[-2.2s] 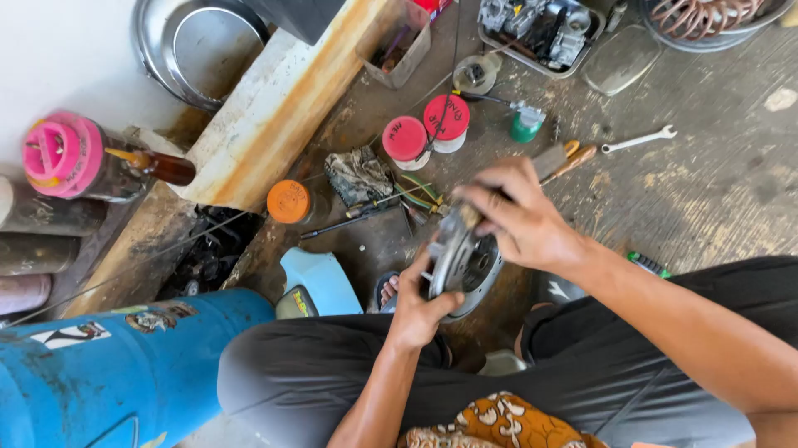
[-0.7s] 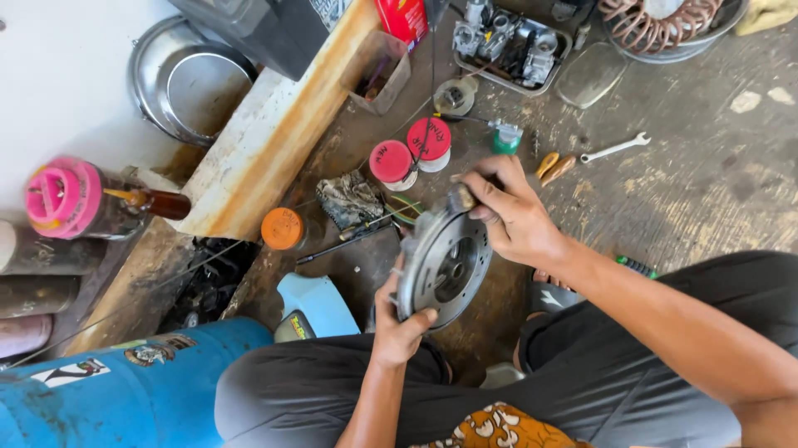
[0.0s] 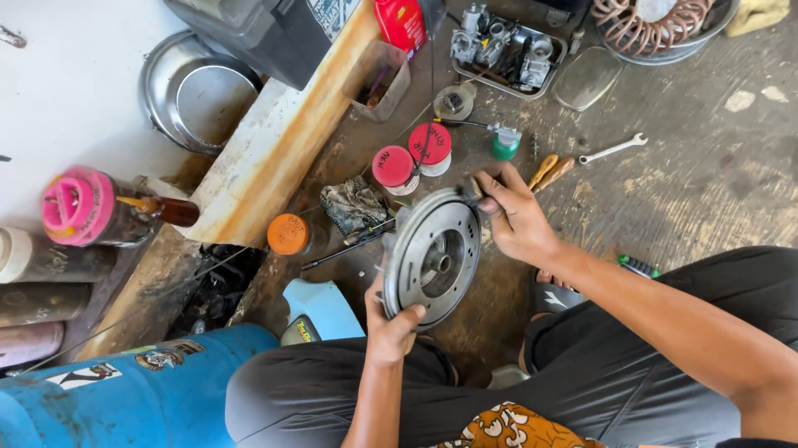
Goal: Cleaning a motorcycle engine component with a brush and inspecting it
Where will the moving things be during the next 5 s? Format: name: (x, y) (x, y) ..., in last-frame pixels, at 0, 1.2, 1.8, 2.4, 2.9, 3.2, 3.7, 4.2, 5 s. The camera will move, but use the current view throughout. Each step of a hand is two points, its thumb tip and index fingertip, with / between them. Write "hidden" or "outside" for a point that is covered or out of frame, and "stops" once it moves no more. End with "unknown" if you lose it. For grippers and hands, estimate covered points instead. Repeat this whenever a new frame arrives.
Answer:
round metal flywheel: (433, 259) (452, 275) (450, 279) (448, 287) (447, 290) (446, 296) (445, 294) (448, 290) (449, 283)
long flat brush: (489, 194) (483, 184) (479, 192) (463, 209) (465, 210) (462, 213) (466, 209) (465, 200) (474, 196)
left hand: (430, 309)/(402, 245) (442, 309)/(438, 275) (445, 304)/(438, 265) (447, 302)/(441, 273) (446, 301)/(442, 275) (448, 310)/(442, 281) (447, 308)/(441, 282) (447, 310)/(441, 276) (443, 307)/(433, 267)
right hand: (488, 199)/(464, 177) (458, 223)/(435, 195) (452, 250)/(429, 228) (425, 256)/(419, 242) (445, 261)/(404, 258) (425, 275)/(407, 261) (427, 269)/(406, 256) (431, 275)/(405, 249) (419, 223)/(426, 244)

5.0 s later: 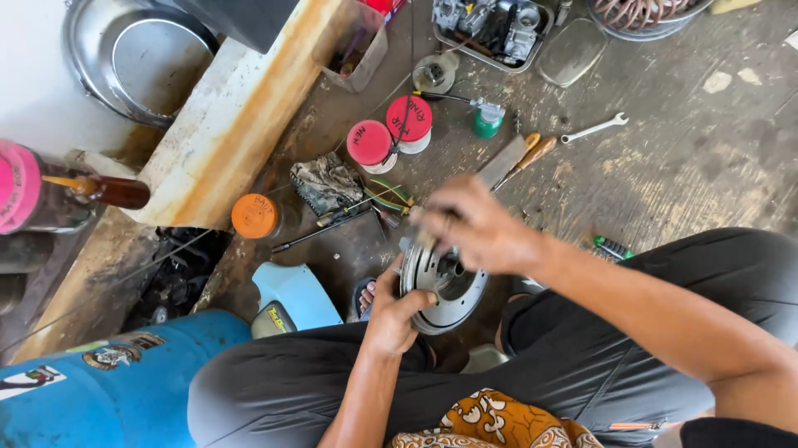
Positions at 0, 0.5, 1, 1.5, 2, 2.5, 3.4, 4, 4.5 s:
round metal flywheel: (443, 276) (445, 262) (441, 269) (440, 268) (422, 252) (432, 246) (457, 260) (470, 267) (455, 264)
long flat brush: (476, 187) (497, 172) (486, 187) (488, 181) (495, 230) (480, 295) (495, 171) (500, 164) (494, 179)
left hand: (436, 302)/(425, 259) (431, 294)/(412, 249) (427, 307)/(416, 264) (424, 302)/(408, 247) (396, 313)/(379, 263) (403, 299)/(387, 264) (402, 274)/(422, 260) (460, 294)/(434, 268) (465, 304)/(429, 247)
right hand: (417, 215)/(423, 237) (447, 212)/(434, 185) (461, 203)/(444, 178) (448, 213)/(433, 182) (490, 174)/(469, 186) (484, 193)/(466, 196) (503, 153)/(492, 162) (519, 142)/(490, 151) (462, 229)/(436, 191)

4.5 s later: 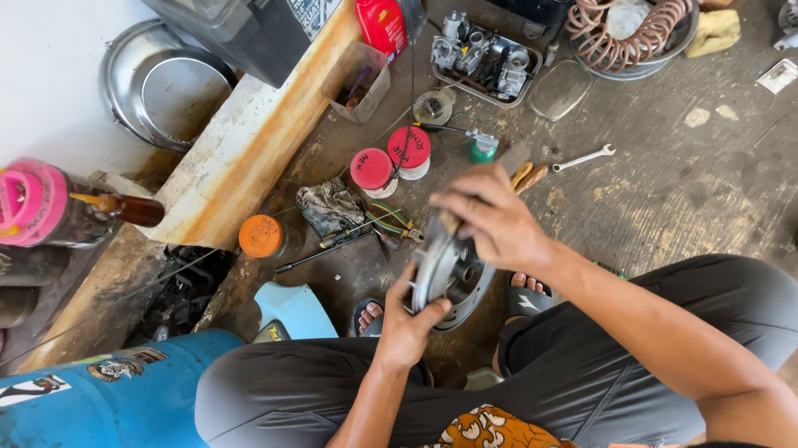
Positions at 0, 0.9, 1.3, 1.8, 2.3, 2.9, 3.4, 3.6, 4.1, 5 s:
round metal flywheel: (453, 269) (437, 270) (435, 261) (434, 263) (440, 268) (438, 269) (431, 274) (428, 263) (437, 264) (429, 252)
long flat brush: (486, 184) (475, 178) (488, 185) (485, 185) (482, 174) (476, 190) (468, 192) (476, 184) (485, 185) (492, 241)
left hand: (463, 306)/(428, 255) (441, 299)/(406, 256) (440, 295)/(401, 257) (441, 297)/(400, 256) (427, 300)/(412, 253) (423, 307)/(410, 257) (437, 302)/(405, 259) (427, 288)/(385, 250) (432, 296)/(401, 252) (401, 288)/(385, 254)
right hand: (458, 230)/(434, 196) (461, 234)/(426, 194) (457, 209)/(442, 184) (463, 202)/(445, 180) (445, 218)/(424, 194) (459, 199)/(432, 188) (421, 252)/(407, 223) (454, 216)/(432, 183) (462, 209)/(441, 181) (484, 186)/(466, 199)

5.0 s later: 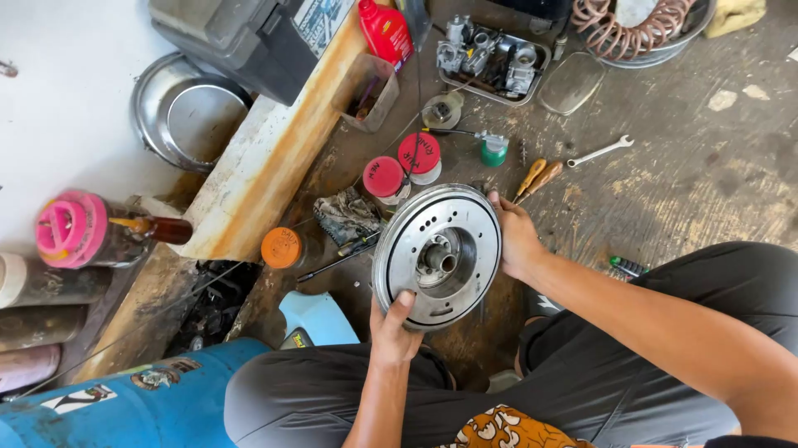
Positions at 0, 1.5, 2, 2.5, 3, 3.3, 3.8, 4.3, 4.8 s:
round metal flywheel: (438, 256) (469, 275) (458, 281) (452, 271) (459, 277) (455, 279) (455, 285) (449, 283) (455, 282)
long flat brush: (501, 243) (493, 173) (467, 192) (486, 186) (485, 192) (485, 194) (469, 197) (474, 198) (497, 195)
left hand: (408, 293)/(393, 260) (451, 303)/(434, 284) (462, 313)/(433, 271) (448, 307)/(416, 268) (453, 316)/(429, 274) (445, 311)/(416, 271) (448, 309)/(424, 266) (448, 310)/(427, 265) (438, 319)/(427, 274)
right hand: (490, 188)/(474, 202) (498, 156)/(484, 166) (443, 242)/(417, 216) (462, 217)/(444, 190) (461, 220)/(439, 193) (459, 220)/(440, 195) (438, 258)/(414, 236) (426, 226)/(418, 230) (471, 213)/(449, 198)

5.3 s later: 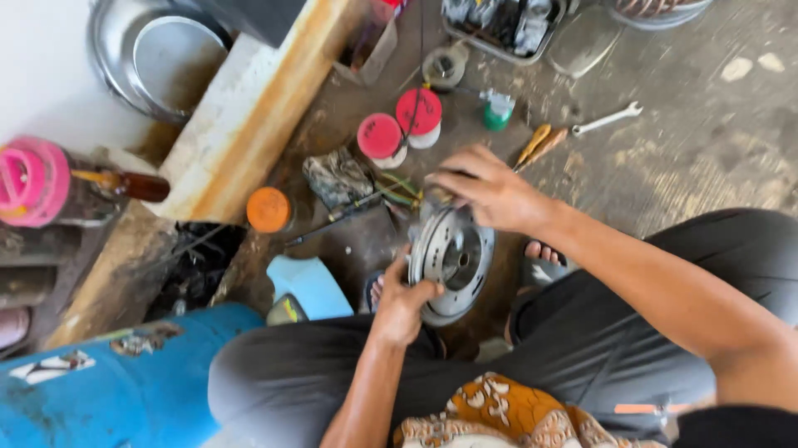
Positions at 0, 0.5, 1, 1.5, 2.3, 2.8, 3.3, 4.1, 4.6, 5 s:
round metal flywheel: (451, 259) (445, 264) (446, 259) (443, 260) (443, 263) (437, 245) (458, 238) (456, 245) (452, 250) (457, 260)
long flat brush: (480, 178) (474, 178) (494, 173) (491, 178) (481, 187) (491, 223) (519, 193) (509, 174) (504, 169) (481, 166)
left hand: (443, 292)/(422, 246) (444, 295)/(428, 247) (444, 296)/(413, 246) (426, 296)/(405, 256) (433, 299)/(425, 243) (423, 281)/(405, 250) (409, 265)/(410, 242) (444, 273)/(423, 257) (449, 289)/(433, 249) (453, 284)/(438, 244)
right hand: (460, 205)/(435, 179) (429, 233)/(409, 218) (466, 199)/(445, 177) (470, 194)/(443, 176) (450, 209)/(426, 191) (486, 171)/(472, 187) (490, 151)/(481, 164) (508, 160)/(484, 134) (470, 196)/(454, 166) (457, 241)/(418, 206)

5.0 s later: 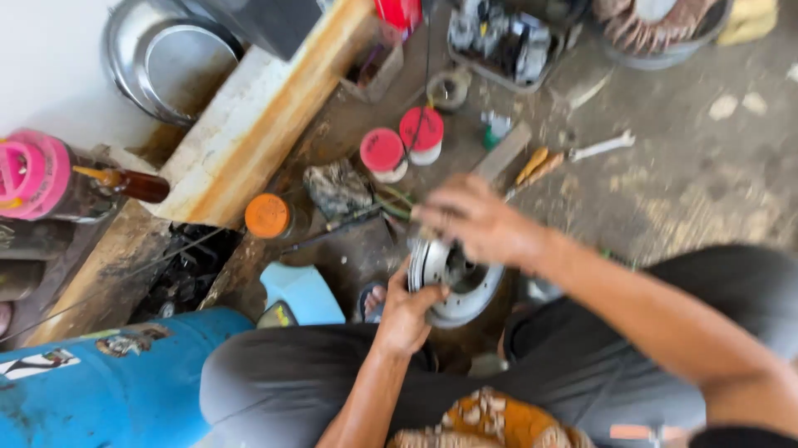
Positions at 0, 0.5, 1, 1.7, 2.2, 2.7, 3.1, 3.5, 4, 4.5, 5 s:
long flat brush: (481, 177) (483, 183) (504, 188) (482, 187) (488, 182) (508, 182) (480, 190) (485, 193) (482, 191) (488, 189) (499, 189)
left hand: (450, 293)/(436, 253) (440, 292)/(427, 257) (441, 304)/(424, 259) (442, 303)/(430, 260) (442, 302)/(427, 260) (440, 308)/(430, 267) (437, 303)/(425, 263) (441, 304)/(423, 266) (447, 302)/(426, 261) (446, 300)/(432, 258) (438, 302)/(415, 257)
right hand: (456, 250)/(418, 213) (451, 240)/(424, 209) (475, 206)/(459, 185) (430, 238)/(421, 212) (464, 235)/(434, 201) (470, 207)/(461, 184) (446, 243)/(423, 216) (469, 216)/(441, 193) (446, 246)/(422, 227) (446, 228)/(433, 204) (475, 205)/(456, 180)

